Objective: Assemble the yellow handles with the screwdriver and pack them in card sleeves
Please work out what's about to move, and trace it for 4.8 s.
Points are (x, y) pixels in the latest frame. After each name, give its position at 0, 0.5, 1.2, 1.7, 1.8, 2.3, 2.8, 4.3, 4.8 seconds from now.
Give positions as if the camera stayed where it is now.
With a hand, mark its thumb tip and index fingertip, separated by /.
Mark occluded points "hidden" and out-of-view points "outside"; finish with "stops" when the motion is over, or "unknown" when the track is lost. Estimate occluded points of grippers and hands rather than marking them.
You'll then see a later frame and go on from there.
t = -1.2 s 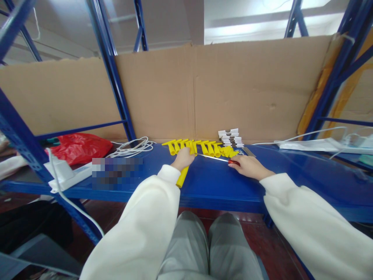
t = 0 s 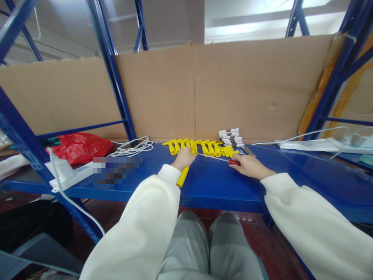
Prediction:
yellow plastic T-shaped handle: (186, 168) (187, 169) (187, 169) (189, 165) (189, 163) (199, 144) (198, 158) stops
red-handled screwdriver: (226, 160) (232, 158) (237, 160) stops
left hand: (193, 154)/(193, 155) (193, 157)/(194, 159) (193, 157)/(193, 160) (195, 151)/(196, 154) (196, 149)/(198, 152) (204, 150)/(205, 144) (203, 159)/(207, 153) (204, 159)/(209, 153) (205, 159)/(211, 154)
right hand: (231, 164)/(232, 165) (239, 160)/(238, 161) (245, 159)/(241, 158) (245, 157)/(242, 157) (245, 157)/(242, 156) (248, 155)/(242, 157) (238, 150)/(235, 152) (233, 157)/(235, 155) (227, 153)/(225, 155)

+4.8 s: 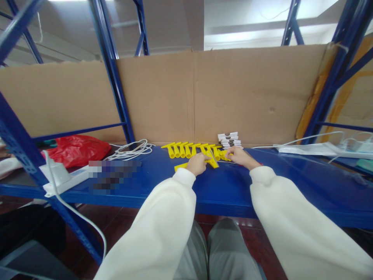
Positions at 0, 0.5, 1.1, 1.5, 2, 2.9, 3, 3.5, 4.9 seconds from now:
yellow plastic T-shaped handle: (198, 162) (199, 162) (199, 162) (202, 159) (205, 158) (203, 154) (202, 154) (203, 154) (207, 164)
left hand: (205, 163)/(210, 158) (207, 163)/(213, 158) (207, 162)/(213, 157) (207, 160)/(211, 153) (208, 163)/(216, 155) (205, 158)/(213, 149) (205, 158)/(213, 149) (205, 159)/(213, 149) (215, 157)/(210, 145)
right hand: (226, 156)/(224, 158) (215, 160)/(216, 163) (215, 160)/(216, 158) (215, 159)/(218, 162) (218, 155)/(221, 158) (244, 158)/(242, 159) stops

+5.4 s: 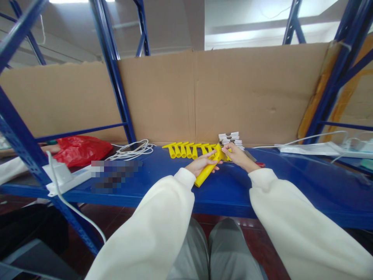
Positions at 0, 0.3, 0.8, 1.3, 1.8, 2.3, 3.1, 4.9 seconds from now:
yellow plastic T-shaped handle: (209, 167) (209, 167) (209, 168) (209, 168) (210, 167) (210, 167) (210, 165) (200, 158)
left hand: (218, 162)/(214, 150) (218, 162)/(215, 150) (218, 162)/(216, 149) (219, 162)/(218, 149) (221, 161)/(219, 147) (220, 161)/(220, 147) (220, 158)/(219, 145) (204, 148)/(198, 139)
right hand: (220, 147)/(224, 151) (219, 148)/(223, 152) (219, 148)/(224, 151) (217, 147)/(223, 150) (220, 148)/(222, 150) (220, 147)/(221, 150) (220, 145)/(219, 148) (232, 152)/(235, 154)

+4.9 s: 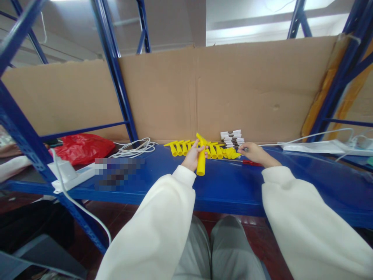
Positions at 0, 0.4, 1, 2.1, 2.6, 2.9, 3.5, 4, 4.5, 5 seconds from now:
red-handled screwdriver: (240, 162) (240, 160) (240, 156) (238, 148) (235, 149) stops
left hand: (206, 146)/(200, 137) (202, 149)/(195, 140) (204, 150)/(198, 140) (207, 155)/(203, 143) (202, 154)/(195, 142) (203, 154)/(197, 143) (204, 154)/(199, 142) (204, 153)/(200, 143) stops
right hand: (234, 150)/(237, 152) (239, 161)/(246, 162) (244, 158)/(245, 158) (241, 151)/(241, 152) (240, 153)/(240, 153) stops

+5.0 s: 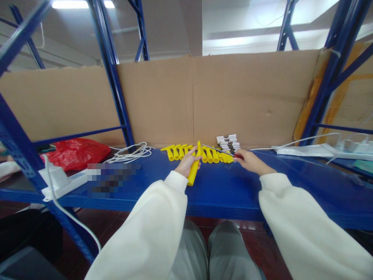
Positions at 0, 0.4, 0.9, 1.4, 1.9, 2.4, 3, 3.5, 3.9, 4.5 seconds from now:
left hand: (201, 156)/(196, 146) (197, 158)/(193, 147) (197, 158)/(193, 147) (198, 158)/(193, 147) (198, 159)/(193, 148) (197, 162)/(192, 151) stops

